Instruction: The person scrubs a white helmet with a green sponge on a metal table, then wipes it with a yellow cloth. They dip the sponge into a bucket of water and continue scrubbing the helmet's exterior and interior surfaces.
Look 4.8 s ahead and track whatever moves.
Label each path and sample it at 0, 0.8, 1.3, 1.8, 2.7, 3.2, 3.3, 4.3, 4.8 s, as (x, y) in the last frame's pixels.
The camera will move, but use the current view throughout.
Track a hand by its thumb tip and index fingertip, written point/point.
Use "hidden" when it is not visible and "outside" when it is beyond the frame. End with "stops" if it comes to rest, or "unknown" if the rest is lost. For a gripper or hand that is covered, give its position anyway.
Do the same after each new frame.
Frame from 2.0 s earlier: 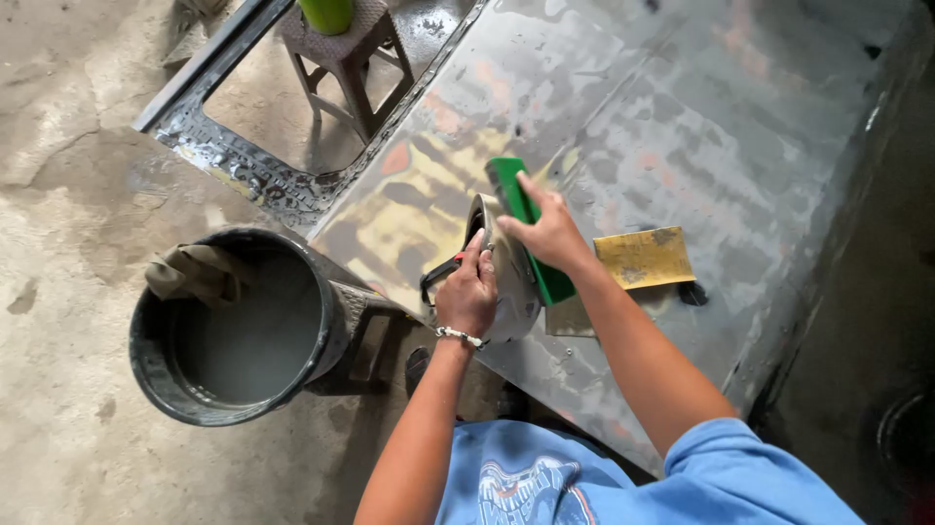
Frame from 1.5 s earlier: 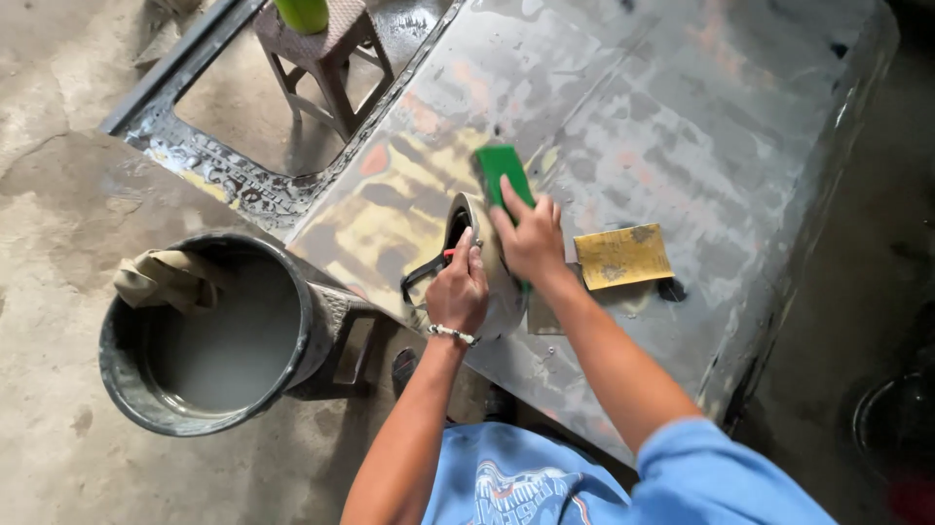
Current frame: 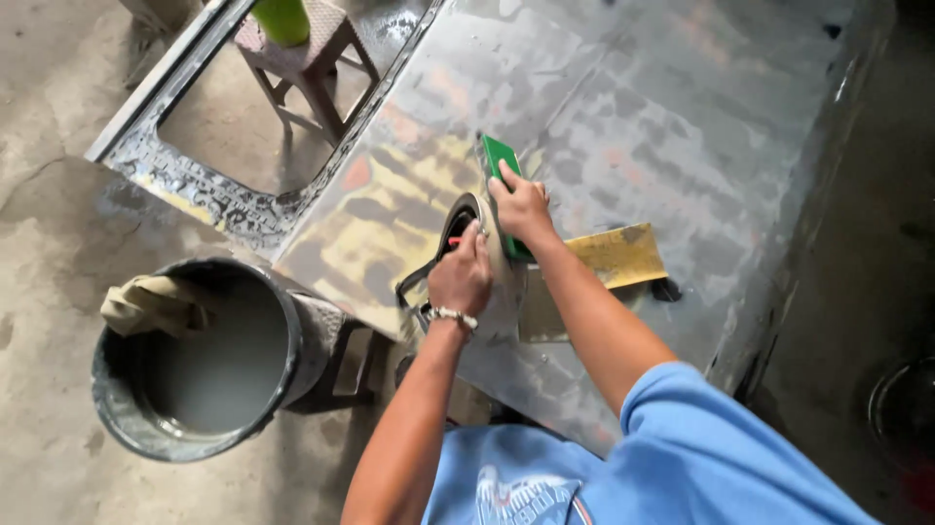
white helmet: (470, 262) (472, 275) (474, 287) (485, 300) (481, 289) (492, 292) stops
green sponge block: (507, 198) (495, 207) (514, 196) (526, 262) (529, 244) (555, 224) (548, 233) (534, 278) (554, 221)
left hand: (482, 239)/(477, 223) (455, 253)/(452, 237) (450, 284)/(445, 265) (463, 299)/(458, 282) (497, 259)/(500, 249) (534, 271)/(535, 261) (521, 268)/(520, 254) (507, 258)/(512, 242) (527, 282)/(531, 258)
right hand: (491, 189)/(502, 162) (478, 202)/(488, 170) (495, 183)/(508, 157) (513, 258)/(521, 223) (512, 221)/(523, 189) (541, 218)/(549, 191) (538, 217)/(550, 193) (524, 248)/(536, 211) (536, 212)/(547, 186)

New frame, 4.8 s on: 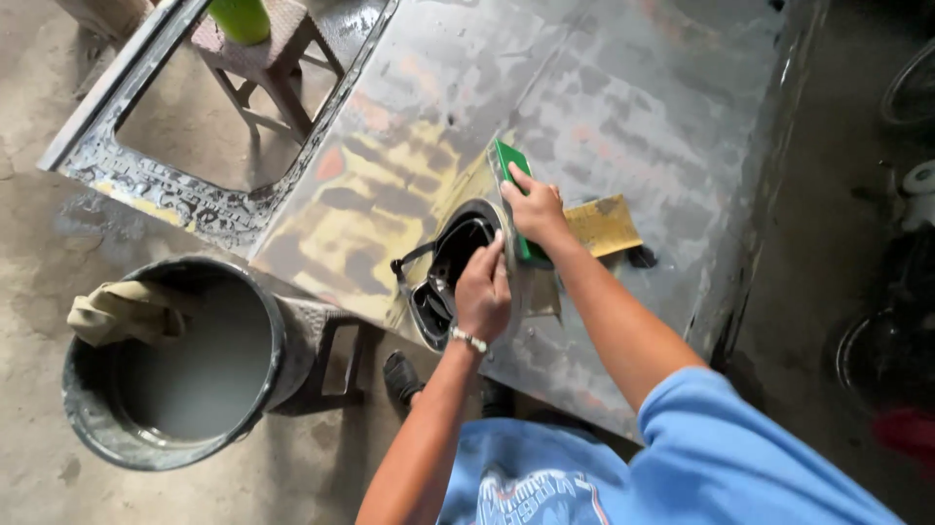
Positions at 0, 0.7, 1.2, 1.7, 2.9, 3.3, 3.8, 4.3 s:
white helmet: (467, 274) (463, 279) (465, 288) (462, 296) (472, 294) (480, 278) (483, 273) (470, 263)
green sponge block: (522, 201) (510, 216) (526, 222) (529, 290) (539, 253) (536, 265) (545, 212) (533, 226)
left hand: (500, 259)/(502, 236) (482, 269)/(484, 240) (497, 304)/(499, 267) (488, 291)/(487, 262) (499, 268)/(503, 242) (495, 256)/(497, 228) (500, 263)/(507, 238) (493, 256)/(497, 230)
right hand: (504, 193)/(513, 168) (498, 203)/(509, 175) (506, 212)/(518, 180) (509, 256)/(521, 216) (516, 252)/(537, 207) (510, 269)/(532, 219) (520, 203)/(547, 169) (510, 223)/(532, 183)

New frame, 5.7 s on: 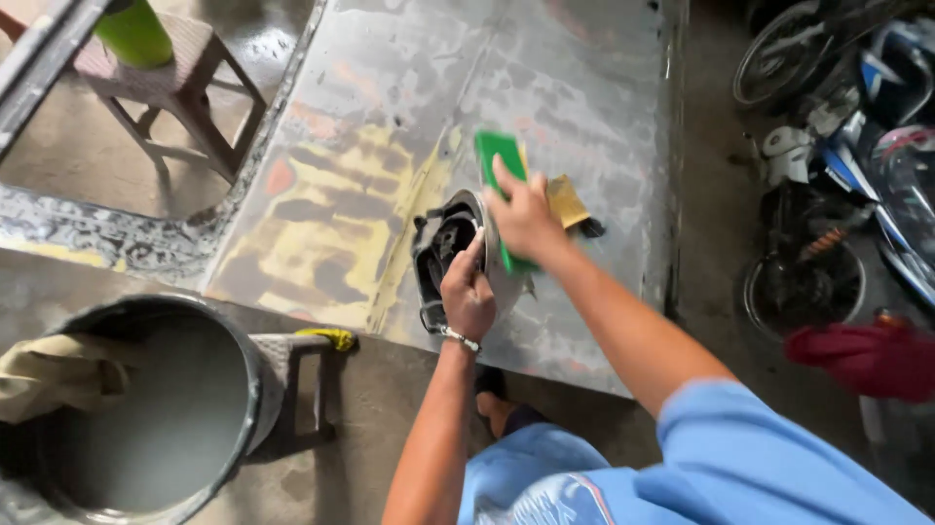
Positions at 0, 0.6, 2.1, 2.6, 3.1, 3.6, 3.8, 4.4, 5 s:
green sponge block: (507, 201) (512, 191) (505, 204) (498, 211) (511, 212) (506, 234) (514, 193) (504, 193) (496, 196)
left hand: (474, 273)/(481, 230) (475, 288)/(489, 246) (469, 222)/(462, 234) (455, 208)/(452, 232) (482, 238)/(485, 244) (469, 225)/(474, 230) (473, 226)/(476, 233) (472, 230)/(474, 239) (467, 234)/(471, 240)
right hand: (488, 194)/(500, 156) (490, 182)/(502, 151) (491, 205)/(490, 165) (484, 218)/(482, 169) (491, 212)/(500, 171) (482, 235)/(488, 188) (488, 188)/(499, 151) (479, 189)/(488, 153) (473, 190)/(481, 156)

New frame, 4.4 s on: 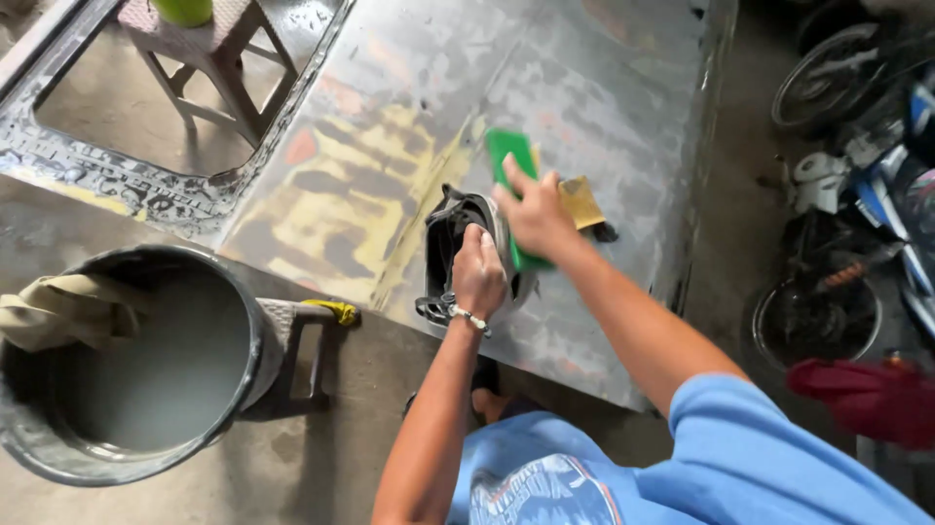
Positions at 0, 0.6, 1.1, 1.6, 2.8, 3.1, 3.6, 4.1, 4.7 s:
white helmet: (475, 255) (476, 257) (474, 261) (478, 260) (488, 270) (498, 270) (500, 264) (486, 266) (535, 267)
green sponge block: (522, 200) (513, 203) (522, 206) (524, 242) (553, 223) (556, 217) (548, 240) (530, 221) (586, 215)
left hand: (485, 233)/(486, 243) (479, 236)/(483, 243) (492, 251)/(493, 254) (488, 239)/(481, 228) (487, 248)/(487, 247) (503, 255)/(503, 253) (509, 238)/(498, 234) (484, 240)/(486, 246) (549, 239)/(549, 249)
right hand: (497, 194)/(510, 159) (491, 194)/(503, 160) (495, 203)/(506, 164) (497, 247)/(497, 199) (533, 233)/(530, 181) (535, 229)/(528, 174) (529, 249)/(517, 198) (511, 226)/(509, 178) (570, 213)/(575, 171)

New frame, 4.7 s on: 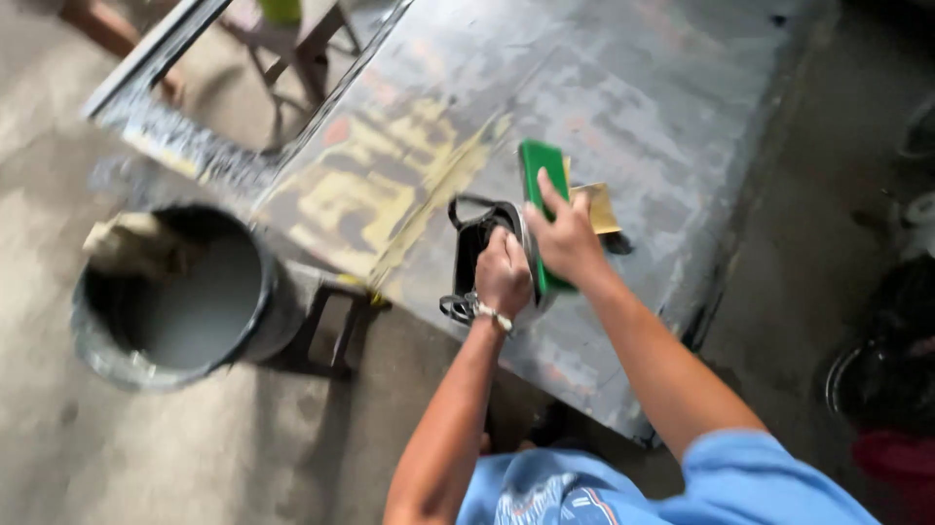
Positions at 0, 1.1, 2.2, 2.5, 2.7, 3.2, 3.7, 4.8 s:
white helmet: (495, 261) (629, 291) stops
green sponge block: (549, 216) (685, 320) (681, 316) (680, 309) (694, 309) (700, 298) (700, 293) (695, 303)
left hand: (510, 236)/(515, 246) (667, 287)/(658, 286) (667, 276)/(658, 279) (667, 270)/(656, 275) (670, 272)/(665, 275) (667, 285)/(661, 287) (663, 284)/(658, 285) (672, 263)/(665, 261)
right hand: (528, 212)/(545, 171) (674, 301)/(711, 288) (667, 300)/(706, 283) (668, 293)/(703, 276) (684, 289)/(718, 275) (697, 275)/(721, 264) (691, 274)/(721, 260) (680, 286)/(716, 266)

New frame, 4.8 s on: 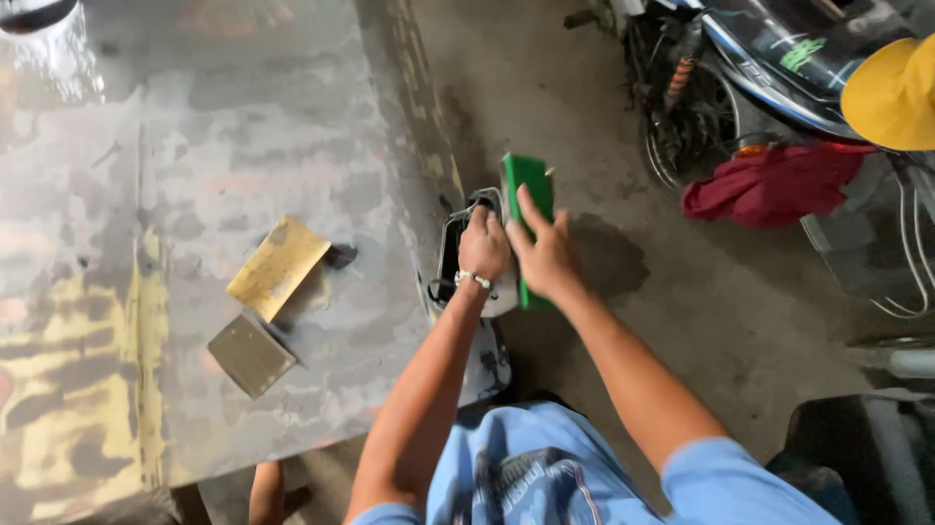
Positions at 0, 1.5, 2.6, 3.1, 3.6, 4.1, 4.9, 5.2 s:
white helmet: (479, 255) (477, 263) (480, 260) (488, 267) (504, 275) (432, 293) (194, 390) (184, 391)
green sponge block: (532, 230) (528, 214) (533, 226) (542, 214) (551, 215) (520, 197) (311, 283) (311, 283)
yellow and grey cloth: hidden hidden (247, 387) (247, 387) (247, 387) (247, 387) (247, 387) (273, 414)
left hand: (491, 213)/(489, 212) (489, 232)/(489, 238) (495, 236)/(493, 242) (498, 259)/(496, 267) (535, 288)/(501, 290) (440, 314)/(422, 319) (163, 406)/(182, 410) (145, 417)/(169, 418)
right hand: (510, 227)/(524, 188) (508, 208)/(517, 176) (513, 225)/(519, 188) (520, 205)/(530, 174) (528, 202)/(535, 180) (504, 191)/(514, 161) (311, 339)/(294, 296) (376, 361)/(343, 365)

